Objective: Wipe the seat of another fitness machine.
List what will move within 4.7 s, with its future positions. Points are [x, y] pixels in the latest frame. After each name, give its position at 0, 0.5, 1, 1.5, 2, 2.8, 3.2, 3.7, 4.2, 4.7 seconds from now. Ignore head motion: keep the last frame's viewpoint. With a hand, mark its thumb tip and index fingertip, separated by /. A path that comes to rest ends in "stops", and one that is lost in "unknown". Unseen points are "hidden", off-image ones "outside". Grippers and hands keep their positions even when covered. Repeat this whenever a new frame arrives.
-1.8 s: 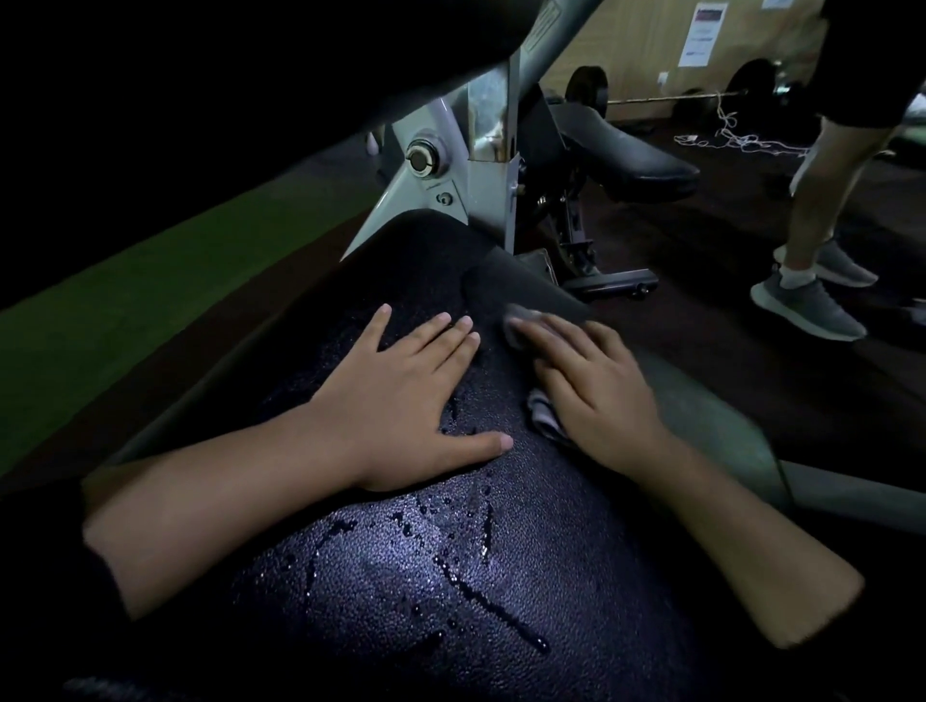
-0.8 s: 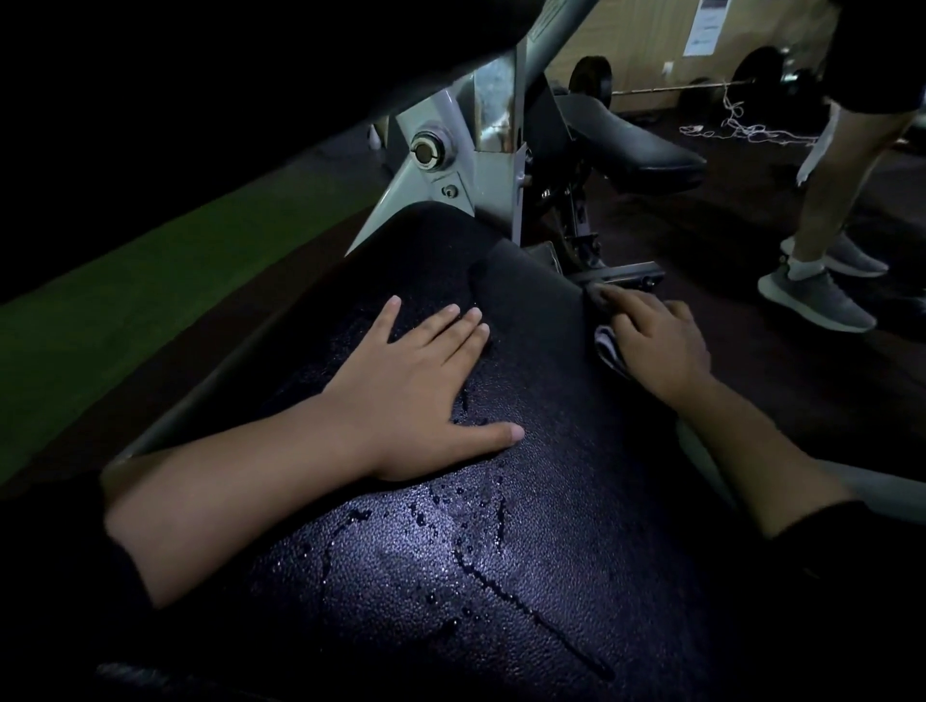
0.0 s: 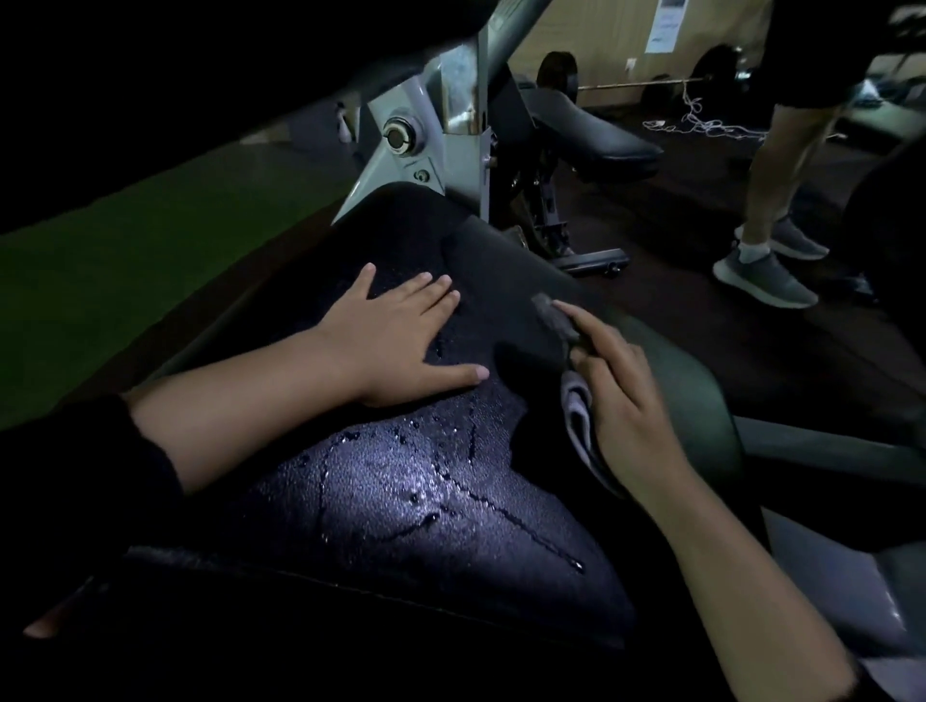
gray cleaning cloth: [576, 398] [518, 554] [506, 547] [484, 573] [453, 601] [449, 449] [417, 547] [345, 354] [332, 329] [392, 350]
left hand: [485, 371]/[459, 283] [386, 478]/[406, 358] [336, 489]/[372, 379] [311, 452]/[354, 366] [301, 428]/[336, 347] [291, 420]/[315, 339] [265, 381]/[279, 318] [306, 340]/[291, 275] [298, 326]/[271, 264] [309, 329]/[276, 266]
right hand: [579, 354]/[552, 306] [518, 503]/[495, 435] [501, 477]/[471, 413] [474, 517]/[430, 458] [448, 551]/[397, 488] [442, 405]/[406, 361] [413, 512]/[349, 484] [326, 334]/[313, 265] [305, 300]/[275, 264] [391, 335]/[361, 299]

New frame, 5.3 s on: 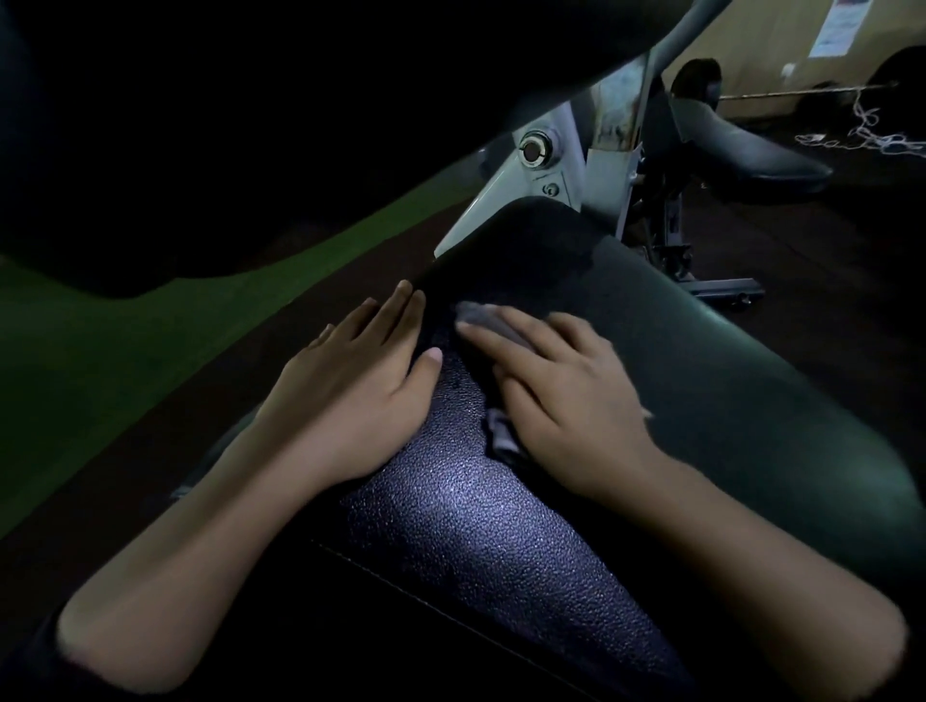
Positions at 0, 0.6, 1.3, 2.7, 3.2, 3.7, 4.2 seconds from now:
gray cleaning cloth: [499, 388] [558, 298] [519, 243] [523, 214] [543, 288] [437, 311] [406, 397]
left hand: [444, 338]/[423, 274] [510, 303]/[475, 258] [518, 289]/[489, 223] [521, 286]/[491, 217] [449, 292]/[451, 239] [323, 409]/[318, 348] [279, 414]/[300, 359]
right hand: [505, 364]/[464, 319] [569, 262]/[540, 231] [508, 210]/[478, 208] [519, 190]/[499, 188] [542, 251]/[515, 228] [404, 292]/[397, 253] [380, 368]/[343, 344]

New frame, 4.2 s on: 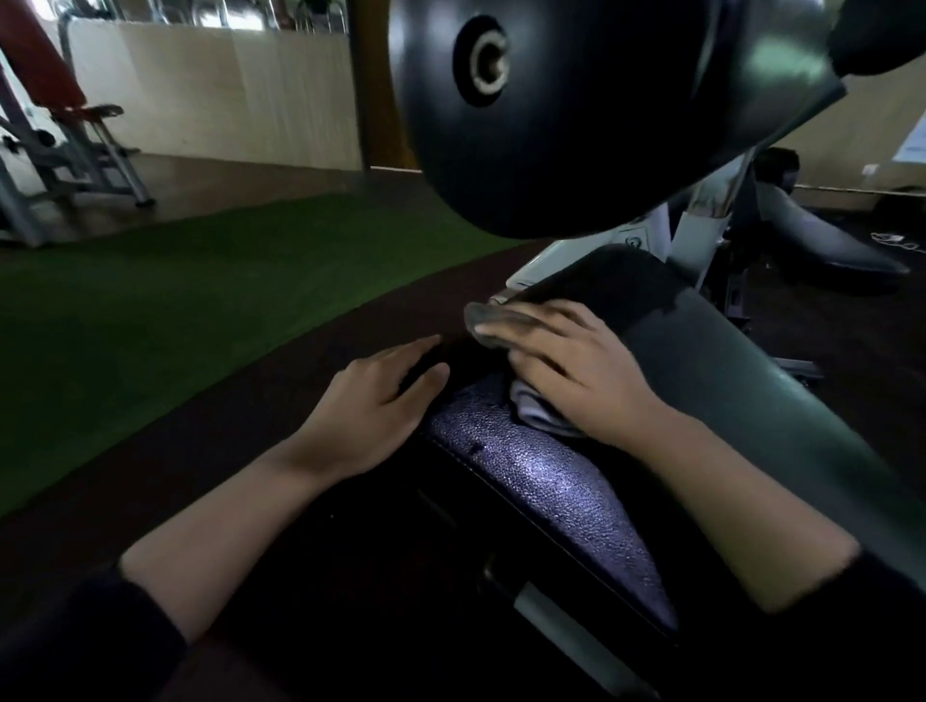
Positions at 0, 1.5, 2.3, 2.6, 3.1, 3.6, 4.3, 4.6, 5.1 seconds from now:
gray cleaning cloth: [527, 376] [499, 343] [452, 411] [483, 469] [467, 482] [467, 472] [531, 485] [594, 477] [853, 467]
left hand: [443, 364]/[445, 333] [445, 367]/[445, 333] [382, 385]/[411, 358] [379, 390]/[409, 357] [376, 390]/[409, 358] [379, 392]/[411, 357] [432, 398]/[435, 352] [568, 403]/[571, 342] [830, 389]/[817, 346]
right hand: [515, 348]/[482, 327] [478, 315]/[459, 314] [413, 346]/[394, 332] [470, 415]/[448, 375] [459, 436]/[435, 390] [452, 422]/[423, 376] [516, 429]/[496, 379] [599, 405]/[598, 351] [880, 408]/[894, 381]

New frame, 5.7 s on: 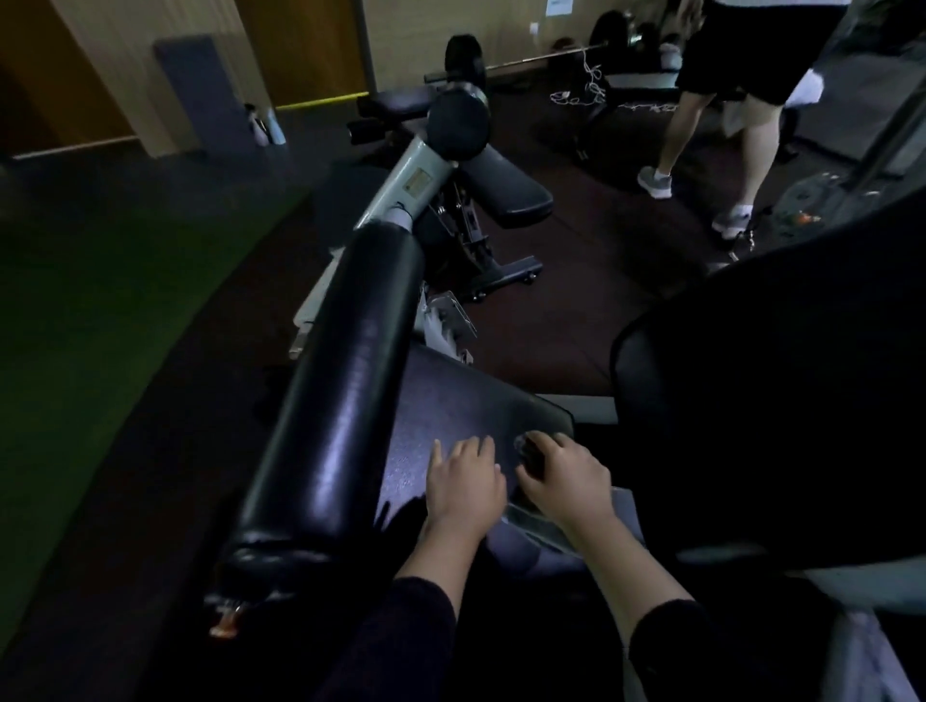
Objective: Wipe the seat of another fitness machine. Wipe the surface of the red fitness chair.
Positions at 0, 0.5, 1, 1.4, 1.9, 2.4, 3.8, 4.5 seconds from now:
gray cleaning cloth: [535, 499] [668, 668] outside hidden hidden hidden hidden hidden
left hand: [497, 458]/[488, 430] [634, 574]/[621, 526] outside unknown
right hand: [519, 464]/[527, 438] [652, 602]/[669, 556] outside unknown

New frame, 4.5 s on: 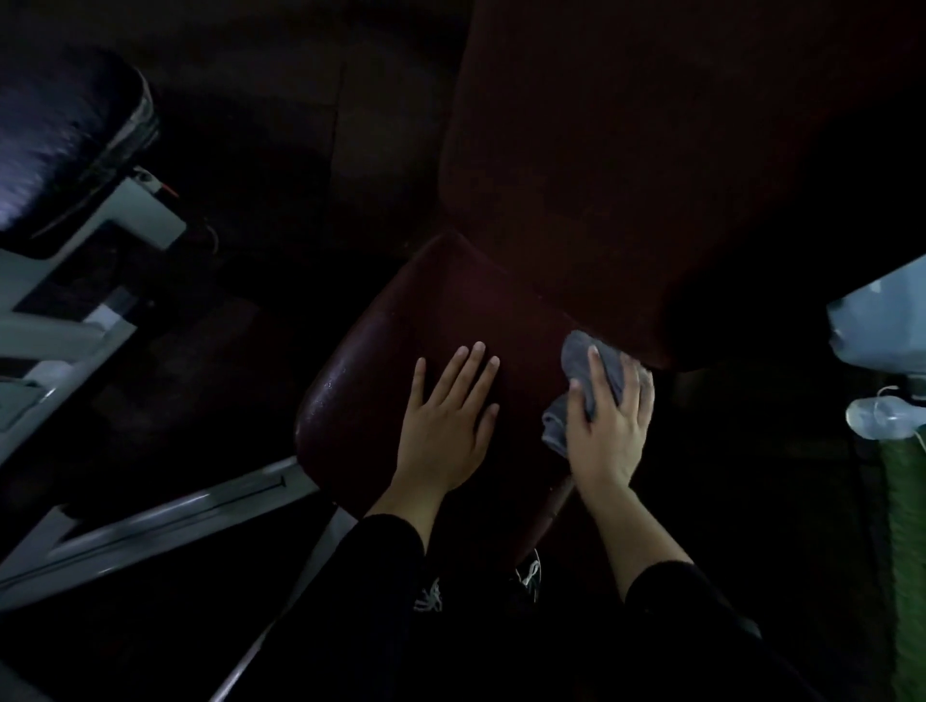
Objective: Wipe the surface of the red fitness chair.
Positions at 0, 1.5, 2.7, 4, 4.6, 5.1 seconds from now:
gray cleaning cloth: [586, 394] [543, 367] [507, 371] [459, 320] [457, 282] [442, 274]
left hand: [492, 404]/[488, 358] [462, 381]/[444, 335] [443, 375]/[416, 328] [414, 360]/[365, 309] stops
right hand: [578, 384]/[595, 352] [512, 357]/[507, 328] [482, 377]/[466, 339] [423, 326]/[406, 295] [424, 272]/[418, 246] [406, 260]/[405, 240]

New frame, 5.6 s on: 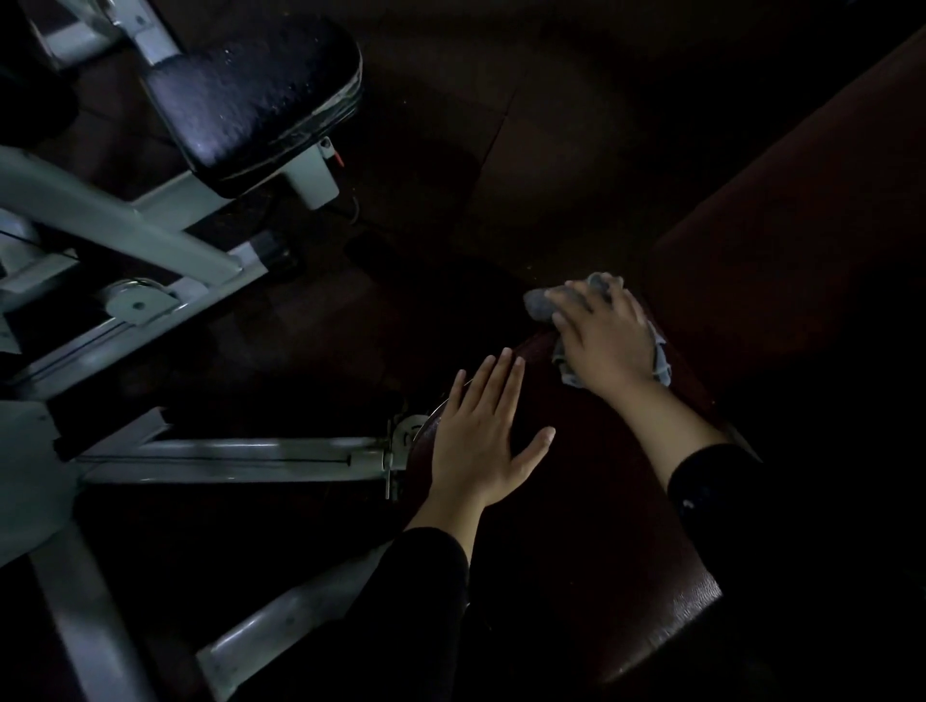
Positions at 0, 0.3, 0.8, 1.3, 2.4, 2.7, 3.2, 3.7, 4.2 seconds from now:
gray cleaning cloth: [599, 333] [627, 367] [644, 500] [650, 581] [672, 626] [622, 645] [614, 644] [596, 625] [546, 651]
left hand: [550, 423]/[513, 357] [550, 424]/[515, 357] [565, 524]/[542, 452] [573, 588]/[557, 517] [557, 585]/[554, 522] [552, 582]/[551, 521] [541, 587]/[549, 524] [498, 564]/[497, 498] [482, 553]/[496, 498]
right hand: [560, 311]/[553, 291] [596, 343]/[588, 321] [622, 486]/[609, 444] [626, 578]/[622, 521] [658, 634]/[653, 573] [604, 665]/[599, 601] [583, 659]/[575, 593] [558, 606]/[555, 553] [502, 668]/[485, 620]

